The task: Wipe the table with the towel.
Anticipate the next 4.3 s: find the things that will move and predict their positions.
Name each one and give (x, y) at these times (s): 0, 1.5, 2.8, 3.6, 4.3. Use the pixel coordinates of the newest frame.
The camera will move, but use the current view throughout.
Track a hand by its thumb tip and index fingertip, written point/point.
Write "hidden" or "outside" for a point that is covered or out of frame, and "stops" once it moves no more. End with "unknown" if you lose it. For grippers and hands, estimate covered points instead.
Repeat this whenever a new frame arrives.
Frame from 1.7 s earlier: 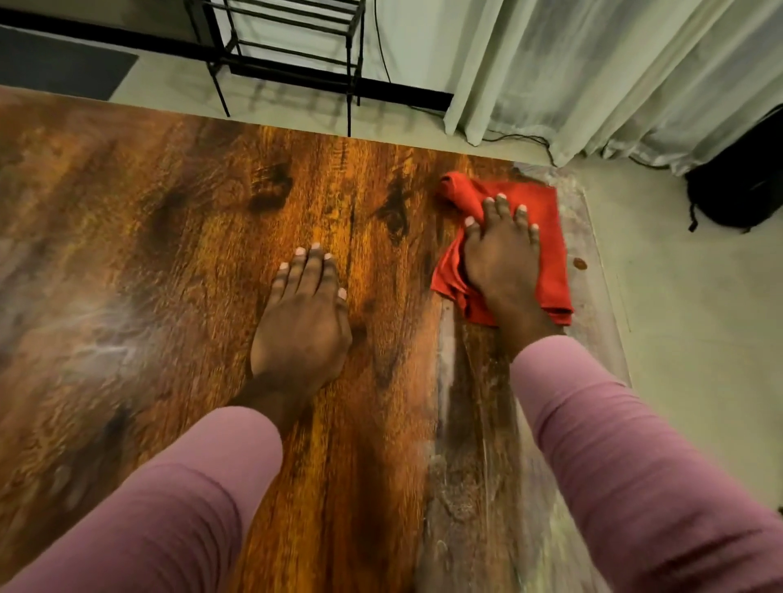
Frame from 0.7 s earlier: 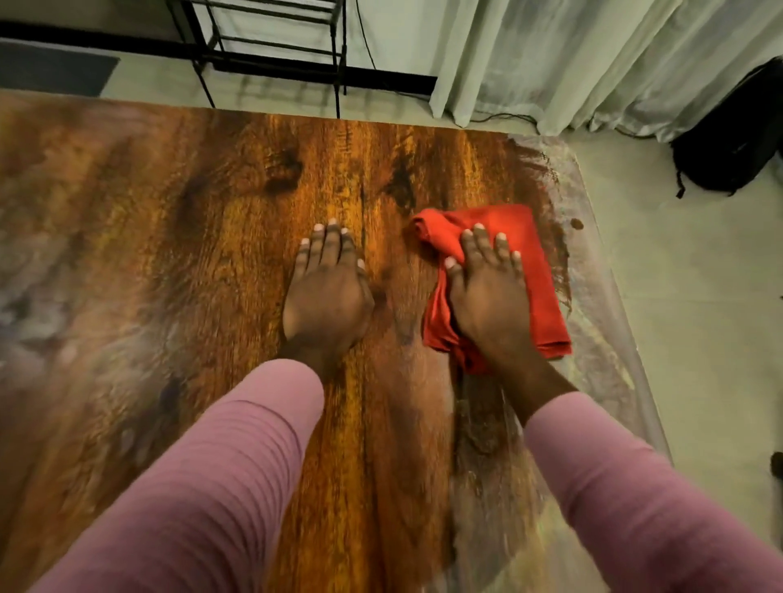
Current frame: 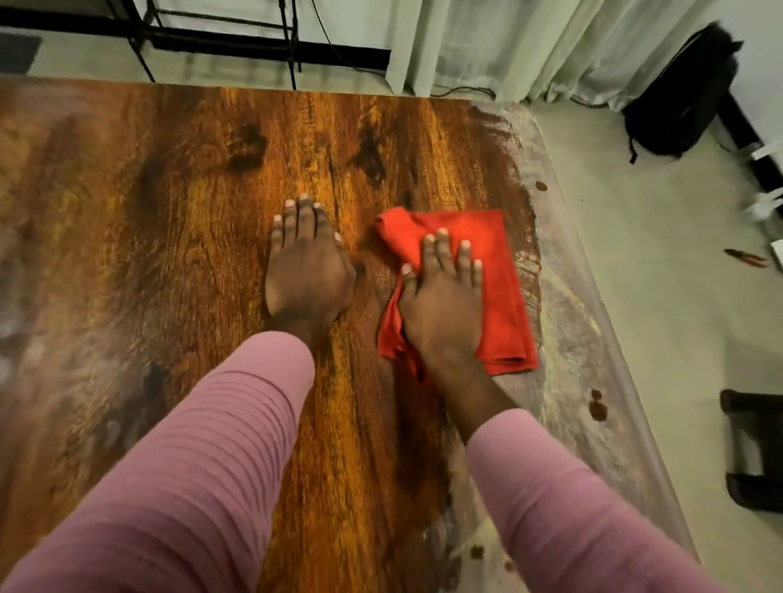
red towel: (459, 290) (446, 443) (525, 551) outside outside
left hand: (335, 238)/(313, 202) (322, 441)/(301, 383) (322, 440)/(301, 384) (324, 447)/(300, 387) (326, 448)/(302, 390)
right hand: (410, 264)/(434, 231) (385, 436)/(401, 382) (478, 544)/(482, 480) outside outside

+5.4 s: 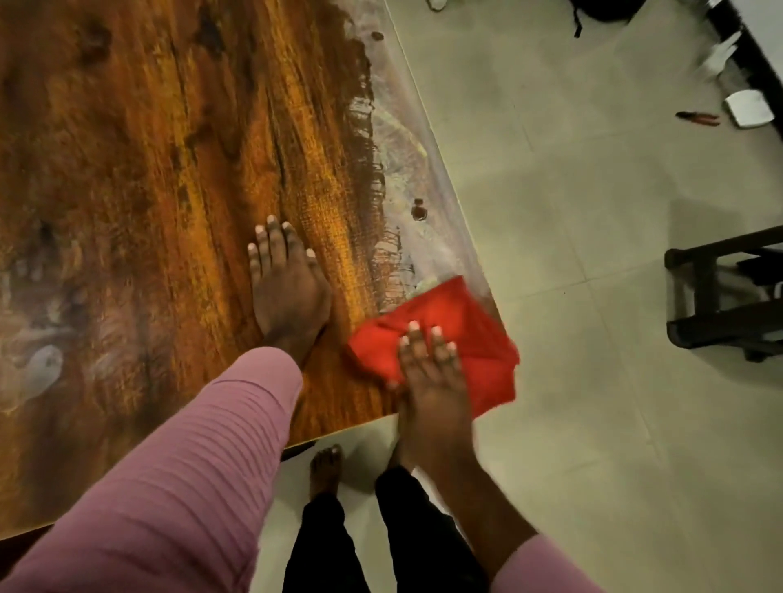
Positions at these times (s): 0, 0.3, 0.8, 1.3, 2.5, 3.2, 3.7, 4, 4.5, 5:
red towel: (438, 346) (458, 332) (431, 314) (395, 288) (394, 214) (409, 169) (401, 144) (384, 145) (374, 118) (369, 105)
left hand: (304, 250)/(280, 223) (305, 251)/(279, 224) (306, 249)/(279, 221) (323, 251)/(282, 227) (310, 252)/(282, 232) (310, 255)/(287, 236) (309, 152)/(287, 127) (301, 114)/(276, 82) (308, 110)/(284, 88) (305, 113)/(282, 91)
right hand: (393, 380)/(402, 339) (426, 334)/(434, 297) (392, 306)/(396, 272) (345, 295)/(346, 258) (358, 201)/(366, 170) (390, 141)/(409, 114) (379, 117)/(395, 90) (346, 132)/(348, 105) (332, 108)/(335, 78) (329, 94)/(333, 67)

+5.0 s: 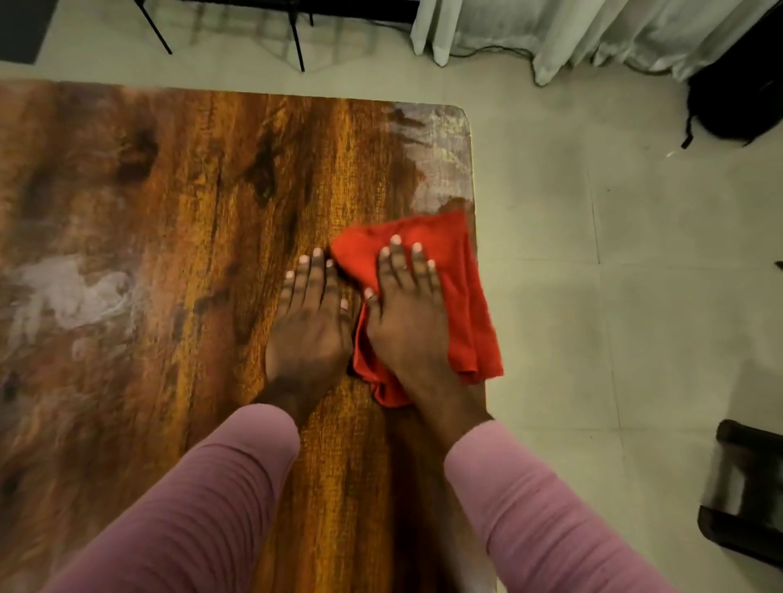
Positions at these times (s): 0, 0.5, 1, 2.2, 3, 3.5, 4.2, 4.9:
red towel: (418, 303) (425, 252) (406, 189) (393, 155) (436, 162) (436, 269) (444, 369) outside
left hand: (340, 298)/(324, 259) (344, 224)/(321, 189) (363, 216)/(335, 175) (352, 206)/(334, 172) (352, 207)/(333, 174) (359, 221)/(339, 187) (379, 446)/(370, 393) (375, 480)/(368, 425)
right hand: (374, 284)/(389, 244) (380, 233)/(395, 194) (359, 172)/(375, 134) (354, 141)/(352, 105) (419, 138)/(434, 108) (430, 244)/(447, 211) (437, 355)/(456, 312) outside/(481, 538)

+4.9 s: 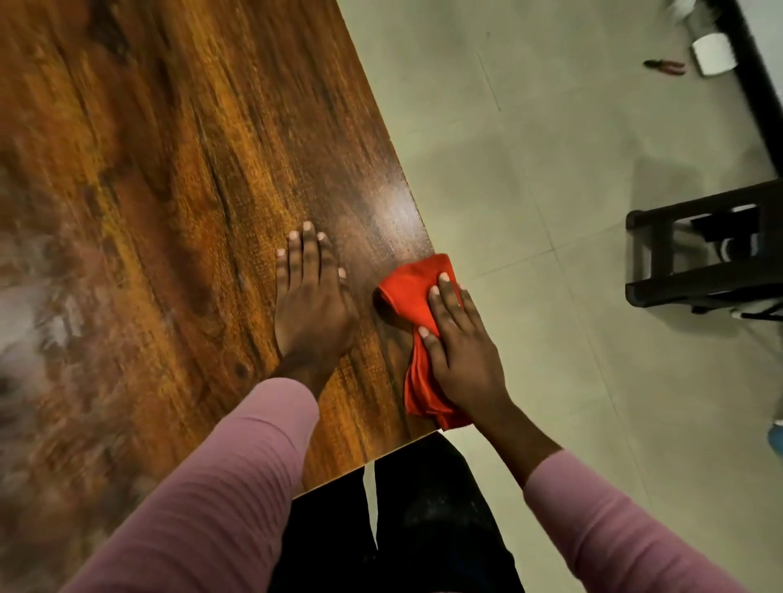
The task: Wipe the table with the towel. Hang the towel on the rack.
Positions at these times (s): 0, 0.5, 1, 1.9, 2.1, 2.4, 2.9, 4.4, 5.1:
red towel: (428, 336) (504, 398) (607, 341) (724, 140) (668, 80) outside outside outside outside
left hand: (335, 271)/(313, 235) (342, 300)/(323, 263) (443, 337)/(418, 277) (611, 181)/(579, 124) (582, 113)/(552, 57) (493, 3)/outside outside outside outside
right hand: (424, 327)/(435, 283) (529, 356)/(510, 360) (700, 297)/(651, 269) (758, 131)/(745, 107) (682, 69)/(698, 35) outside outside outside outside

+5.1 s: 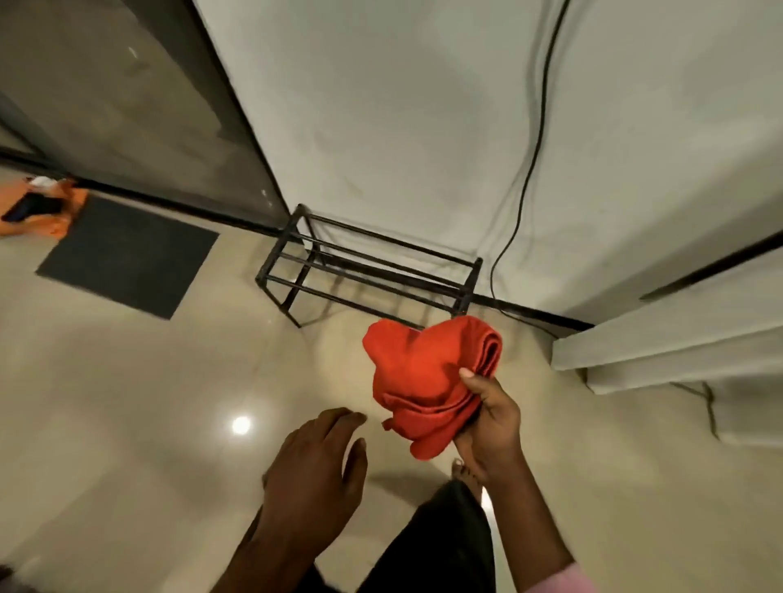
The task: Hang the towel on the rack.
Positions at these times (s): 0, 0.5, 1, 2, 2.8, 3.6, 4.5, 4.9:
red towel: (428, 377) (360, 357) (361, 370) (362, 366) (352, 369) (355, 345) (367, 366) (368, 356)
left hand: (362, 450)/(365, 427) (334, 354)/(340, 352) (363, 355)/(370, 356) (360, 351)/(362, 357) (349, 350)/(350, 349) (297, 313)/(302, 314) (364, 361)/(374, 350) (324, 335)/(320, 340)
right hand: (454, 373)/(444, 353) (373, 364)/(378, 347) (356, 360)/(364, 348) (374, 355)/(369, 360) (380, 360)/(378, 367) (423, 359)/(416, 354) (379, 347)/(372, 344) (417, 350)/(413, 347)

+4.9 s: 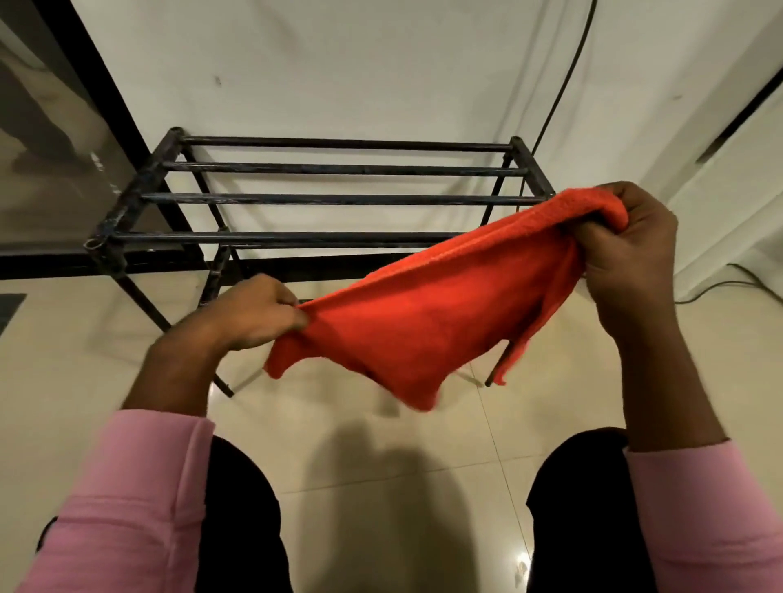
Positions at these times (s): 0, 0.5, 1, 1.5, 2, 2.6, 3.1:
red towel: (443, 306) (388, 280) (347, 288) (349, 267) (342, 280) (340, 289) (339, 263)
left hand: (306, 323)/(302, 335) (210, 310)/(219, 290) (215, 192)/(189, 167) (233, 211)/(206, 211) (157, 211)/(158, 229) (161, 209)/(120, 195) (208, 201)/(202, 201)
right hand: (568, 220)/(565, 207) (560, 178)/(563, 184) (478, 214)/(499, 183) (455, 216)/(465, 224) (493, 268)/(485, 264) (518, 202)/(517, 207) (469, 203)/(475, 213)

